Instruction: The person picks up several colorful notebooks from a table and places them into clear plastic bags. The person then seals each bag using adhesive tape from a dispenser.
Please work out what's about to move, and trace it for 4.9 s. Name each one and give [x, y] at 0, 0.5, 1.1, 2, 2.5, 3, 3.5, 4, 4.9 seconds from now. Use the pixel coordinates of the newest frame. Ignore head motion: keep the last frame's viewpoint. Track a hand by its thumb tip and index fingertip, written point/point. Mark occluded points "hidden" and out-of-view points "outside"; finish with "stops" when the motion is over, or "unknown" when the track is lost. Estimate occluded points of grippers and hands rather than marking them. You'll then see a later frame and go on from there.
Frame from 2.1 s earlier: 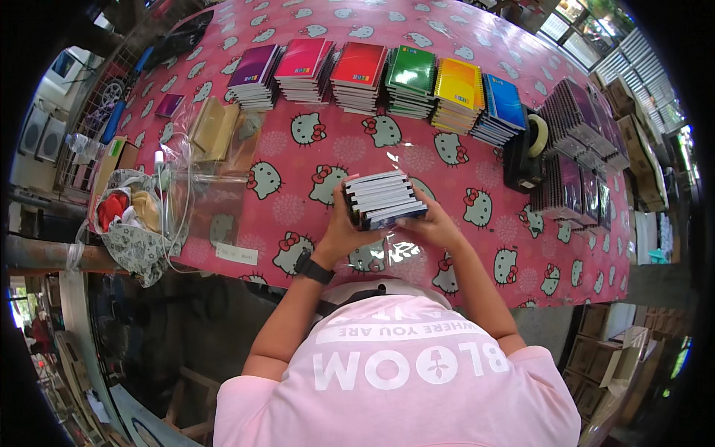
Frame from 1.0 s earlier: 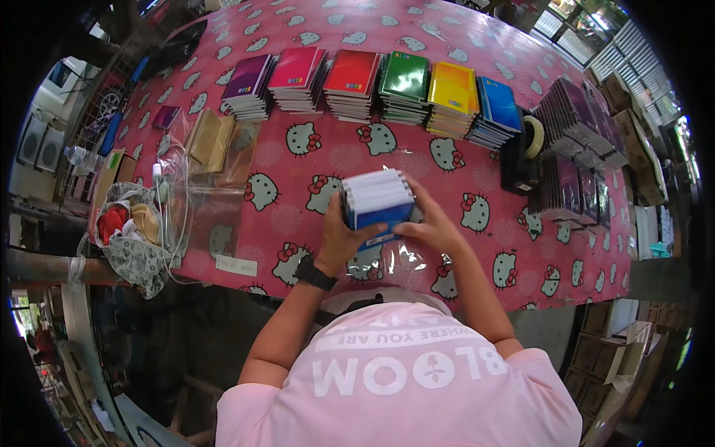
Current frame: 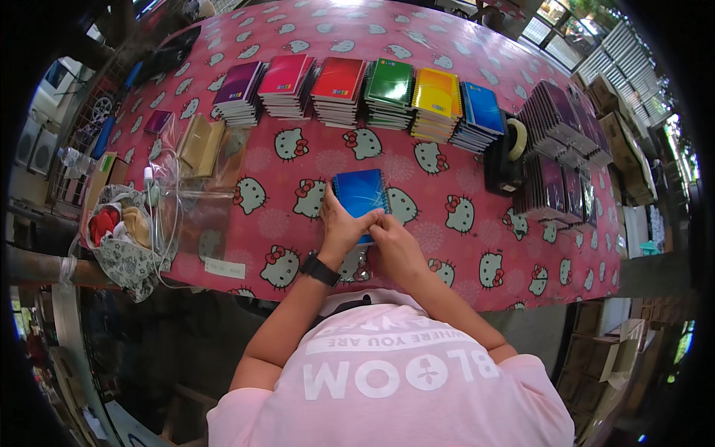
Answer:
left hand: [378, 210]/[325, 184] [374, 215]/[330, 184] [356, 206]/[335, 186] [338, 209]/[331, 189] [310, 220]/[295, 196] [352, 209]/[311, 164] [327, 175]/[327, 161] [347, 219]/[339, 182] [361, 225]/[363, 182]
right hand: [375, 243]/[368, 224] [357, 160]/[363, 149] [377, 218]/[384, 199] [369, 218]/[370, 184] [359, 215]/[356, 191] [353, 201]/[363, 203] [362, 199]/[367, 201] [379, 235]/[375, 181] [474, 166]/[490, 149]

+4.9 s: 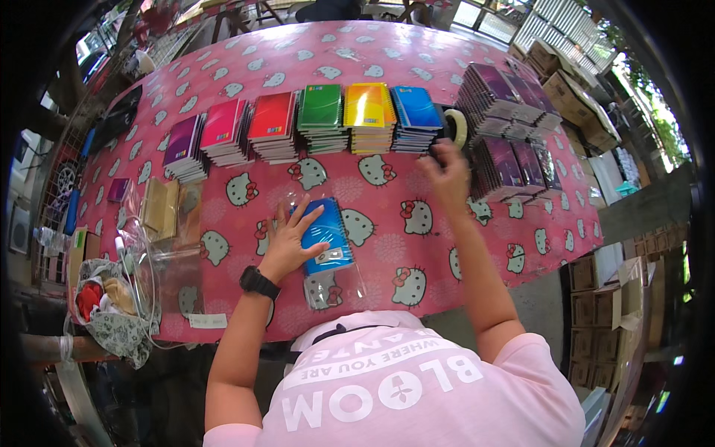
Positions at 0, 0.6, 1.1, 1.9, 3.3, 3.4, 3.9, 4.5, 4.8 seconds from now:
stack of spiral notebooks: [325, 235] [328, 234] [327, 234] [315, 213] [317, 229] stops
clear plastic wrapping sheet: [326, 248] [327, 245] [329, 244] [314, 211] [317, 222] stops
left hand: [329, 250]/[322, 208] [331, 249]/[325, 207] [332, 248]/[326, 205] [315, 240]/[291, 199] [307, 272]/[321, 233] [308, 270]/[325, 230] [313, 265]/[326, 227] [309, 270]/[330, 229] [307, 271]/[331, 230]
right hand: [427, 169]/[441, 148] [472, 179]/[479, 177] [323, 229]/[338, 212] [337, 236]/[336, 182] [463, 144]/[465, 139] [474, 149]/[478, 154] [479, 159]/[481, 160] [384, 181]/[384, 178] [308, 206]/[314, 189]

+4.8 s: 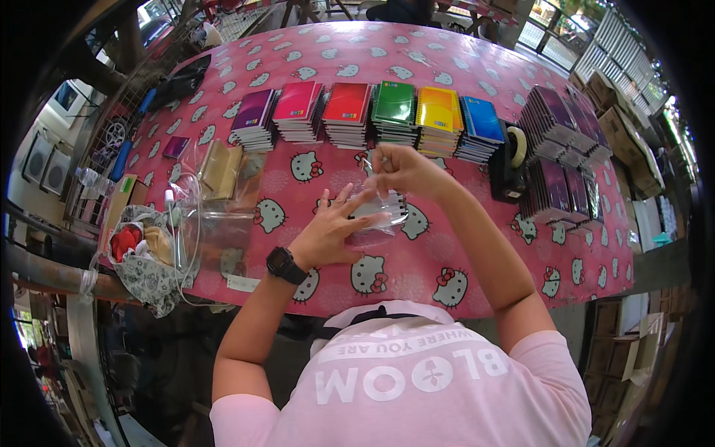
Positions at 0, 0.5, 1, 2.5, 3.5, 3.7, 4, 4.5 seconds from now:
stack of spiral notebooks: [375, 215] [372, 212] [372, 210] [372, 219] [379, 218] [386, 218] [385, 209] [362, 206]
clear plastic wrapping sheet: [377, 209] [372, 207] [372, 210] [372, 219] [379, 218] [386, 218] [385, 209] [362, 206]
left hand: [354, 254]/[385, 217] [370, 244]/[363, 198] [377, 229]/[373, 202] [398, 253]/[384, 212] [384, 248]/[375, 192] [387, 237]/[404, 184] [373, 243]/[324, 185] [326, 209]/[287, 172]
right hand: [369, 191]/[375, 177] [397, 235]/[393, 218] [386, 216]/[386, 193] [528, 180]/[526, 182] [390, 196]/[404, 211] [430, 199]/[438, 215] [398, 250]/[402, 213] [416, 180]/[411, 166]

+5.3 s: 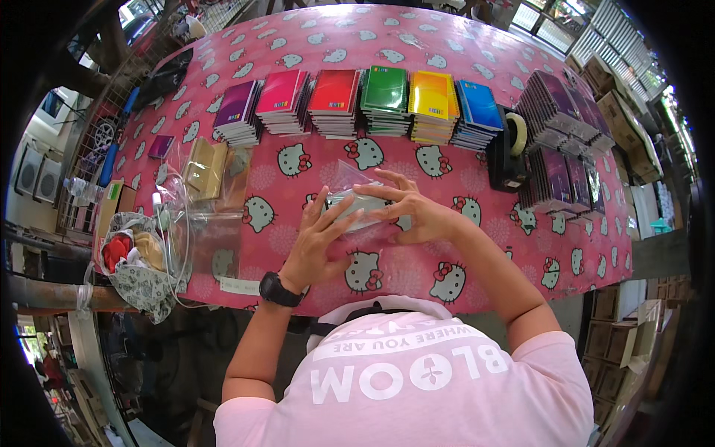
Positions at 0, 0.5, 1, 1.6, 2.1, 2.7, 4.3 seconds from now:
left hand: [347, 256]/[361, 212] [350, 257]/[366, 212] [354, 256]/[367, 210] [353, 259]/[368, 210] [344, 186]/[337, 170] [365, 234]/[363, 208] [380, 250]/[379, 203]
right hand: [397, 238]/[361, 221] [519, 155]/[519, 151] [512, 184]/[509, 187] [370, 207]/[396, 185] [370, 180]/[364, 167] [369, 242]/[367, 218] [448, 178]/[449, 180]

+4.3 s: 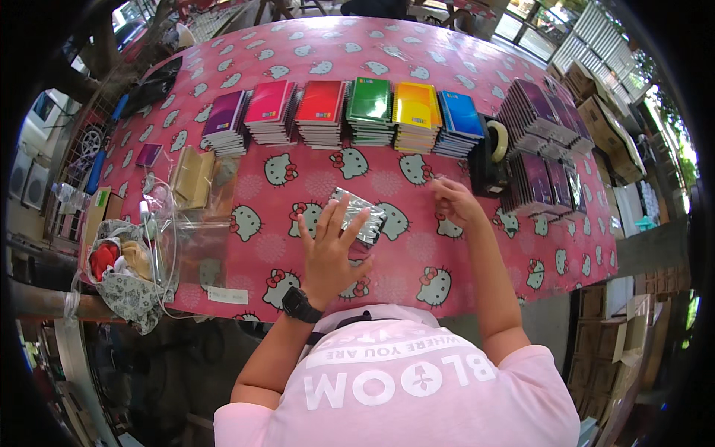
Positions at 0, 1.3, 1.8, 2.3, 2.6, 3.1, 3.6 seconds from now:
stack of spiral notebooks: [355, 221] [496, 205] [577, 179] [581, 186] stops
clear plastic wrapping sheet: [355, 221] [496, 205] [577, 179] [581, 186] stops
clear plastic wrapping sheet: hidden hidden hidden [204, 248] [200, 235] [293, 223] [367, 216]
left hand: [368, 256]/[367, 209] [450, 209]/[420, 162] [299, 219]/[295, 204] [210, 219]/[203, 214] [207, 206]/[196, 201] [364, 253]/[361, 242] [347, 252]/[325, 222]
right hand: [433, 185]/[434, 187] [442, 236]/[489, 193] [573, 179]/[579, 166] [422, 187]/[416, 182] [349, 211]/[339, 207] [343, 217]/[333, 206] [378, 239]/[377, 208]

